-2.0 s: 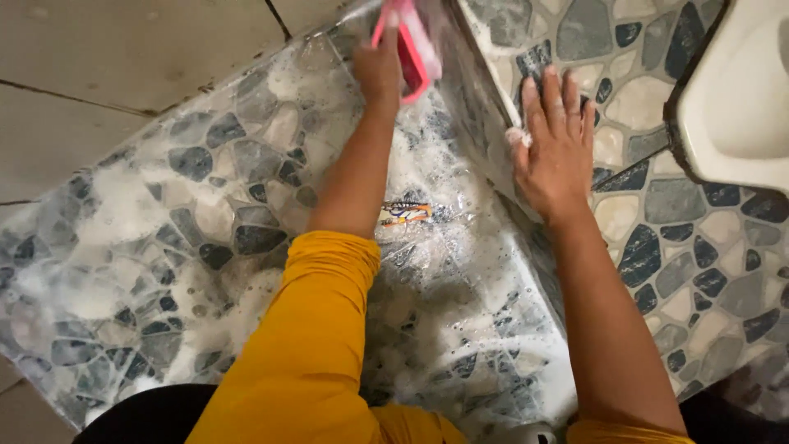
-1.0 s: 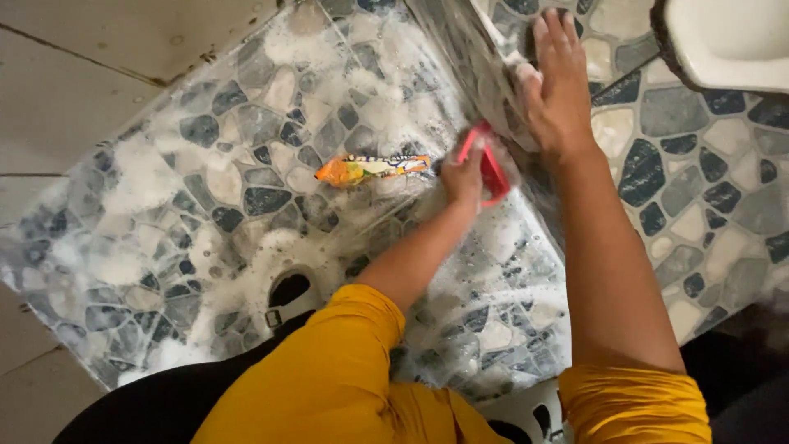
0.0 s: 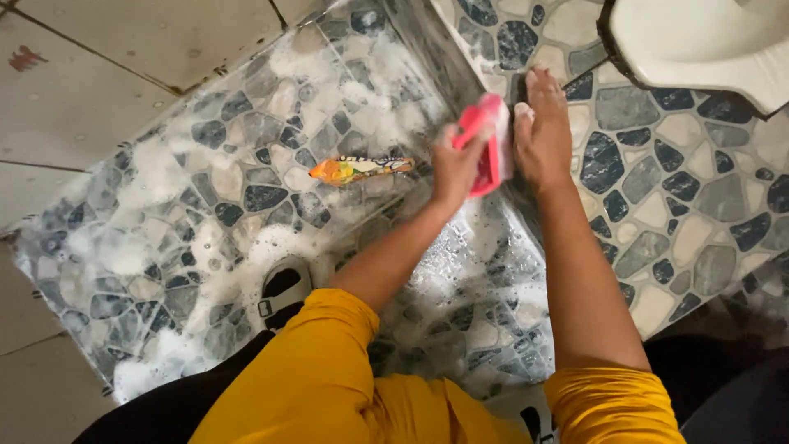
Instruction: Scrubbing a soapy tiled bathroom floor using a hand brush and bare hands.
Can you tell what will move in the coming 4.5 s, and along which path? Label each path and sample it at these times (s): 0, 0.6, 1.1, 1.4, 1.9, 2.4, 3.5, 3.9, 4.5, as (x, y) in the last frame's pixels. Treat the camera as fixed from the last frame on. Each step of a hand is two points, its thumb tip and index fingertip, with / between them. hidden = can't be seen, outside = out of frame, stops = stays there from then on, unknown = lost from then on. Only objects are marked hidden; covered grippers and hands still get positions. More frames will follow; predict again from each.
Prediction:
pink scrub brush: (485, 146) (495, 165) (477, 126) (440, 63) (410, 22) outside (394, 37) outside (469, 150)
left hand: (486, 131)/(475, 138) (498, 155)/(482, 162) (482, 115)/(469, 126) (433, 50)/(421, 46) (400, 7)/(397, 15) outside (382, 13)/(383, 43) outside (458, 124)/(453, 147)
right hand: (526, 108)/(533, 69) (538, 103)/(542, 71) (515, 105)/(527, 66) (487, 109)/(512, 58) (486, 101)/(509, 49) (482, 95)/(506, 34) outside outside (456, 78)/(469, 22)

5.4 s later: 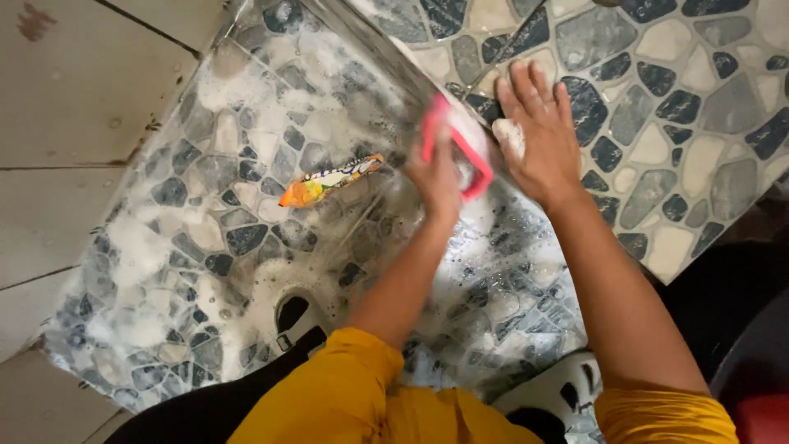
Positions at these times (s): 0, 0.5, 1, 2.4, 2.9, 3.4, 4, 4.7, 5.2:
pink scrub brush: (456, 146) (445, 131) (468, 193) (454, 156) (450, 153) (448, 149) (419, 127) (453, 157) (499, 205)
left hand: (441, 130)/(432, 128) (433, 120)/(419, 117) (459, 179)/(446, 185) (443, 153)/(442, 151) (441, 150)/(428, 142) (438, 146)/(436, 152) (409, 122)/(406, 133) (441, 152)/(440, 153) (492, 191)/(492, 199)

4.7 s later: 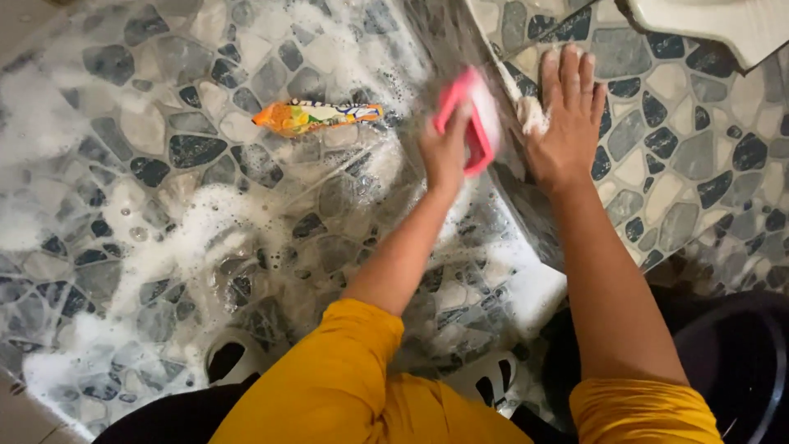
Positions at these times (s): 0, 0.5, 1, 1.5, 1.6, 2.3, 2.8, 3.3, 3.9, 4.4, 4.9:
pink scrub brush: (470, 121) (496, 184) (506, 211) (520, 216) (509, 200) (496, 151) (527, 231) (502, 209) (476, 169) (419, 83) (483, 188)
left hand: (464, 108)/(454, 115) (496, 166)/(489, 178) (507, 191)/(498, 193) (524, 199)/(507, 213) (504, 179)/(490, 181) (499, 149)/(480, 149) (528, 216)/(507, 213) (501, 189)/(485, 182) (468, 155)/(466, 156) (419, 70)/(411, 86) (475, 170)/(470, 165)
right hand: (527, 117)/(555, 53) (538, 110)/(559, 56) (562, 175)/(594, 115) (561, 161)/(595, 112) (563, 167)/(595, 112) (580, 178)/(603, 112) (576, 160)/(597, 108) (564, 157)/(595, 109) (563, 169)/(598, 109) stops

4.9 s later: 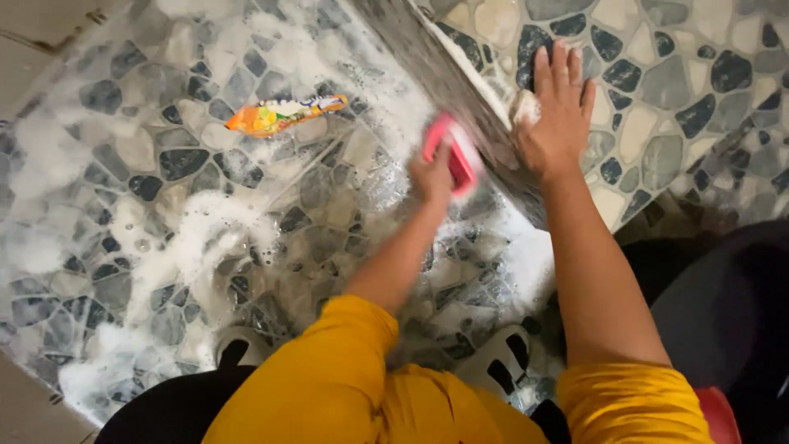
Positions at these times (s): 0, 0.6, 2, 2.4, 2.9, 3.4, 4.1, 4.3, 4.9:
pink scrub brush: (454, 154) (482, 173) (424, 89) (424, 109) (353, 20) (478, 181) (477, 172) (432, 92) (414, 66)
left hand: (441, 137)/(438, 134) (478, 157)/(464, 166) (418, 79)/(406, 76) (414, 85)/(411, 88) outside/(338, 20) (470, 162)/(464, 155) (462, 149)/(444, 150) (415, 71)/(419, 90) (415, 56)/(390, 53)
right hand: (521, 112)/(545, 48) (531, 106)/(545, 45) (530, 112)/(549, 44) (459, 72)/(485, 12) (437, 35)/outside unknown

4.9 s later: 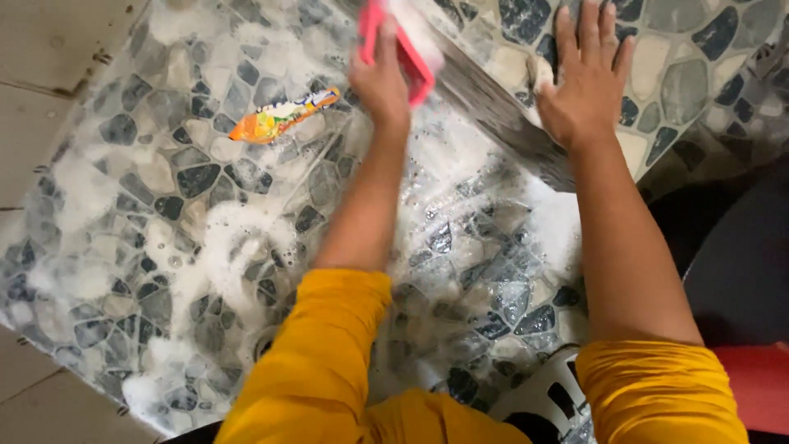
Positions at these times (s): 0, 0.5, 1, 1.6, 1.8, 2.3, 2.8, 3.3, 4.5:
pink scrub brush: (398, 49) (517, 163) (507, 176) (487, 162) (451, 122) (440, 109) (433, 112) (450, 110) (418, 80)
left hand: (396, 38)/(374, 42) (506, 149)/(492, 145) (500, 159)/(484, 157) (477, 150)/(475, 157) (444, 110)/(439, 124) (430, 105)/(424, 101) (422, 101)/(420, 110) (440, 88)/(435, 97) (404, 58)/(406, 81)
right hand: (542, 73)/(563, 10) (548, 95)/(558, 29) (550, 90)/(563, 33) (556, 93)/(565, 35) (546, 83)/(566, 31) (544, 93)/(565, 34) (546, 86)/(564, 32) (542, 88)/(556, 17) (542, 84)/(563, 18)

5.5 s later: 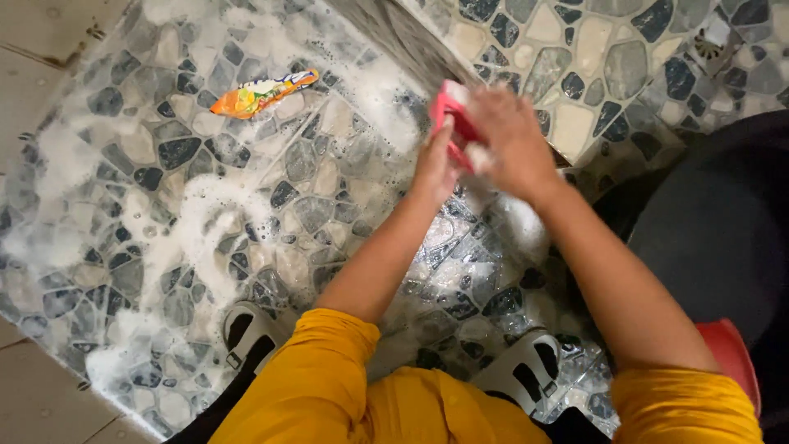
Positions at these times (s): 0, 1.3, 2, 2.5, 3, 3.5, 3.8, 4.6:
pink scrub brush: (455, 123) (431, 78) (478, 109) (432, 75) (355, 22) (373, 53) (379, 68) (437, 117)
left hand: (451, 120)/(455, 122) (388, 110)/(430, 109) (480, 126)/(458, 92) (443, 84)/(412, 53) (370, 30)/(333, 7) (380, 51)/(351, 38) (372, 47)/(358, 57) (434, 99)/(408, 106)
right hand: (468, 160)/(464, 111) (414, 101)/(420, 79) (523, 70)/(523, 33) (483, 66)/(498, 13) (477, 55)/(497, 0) stops

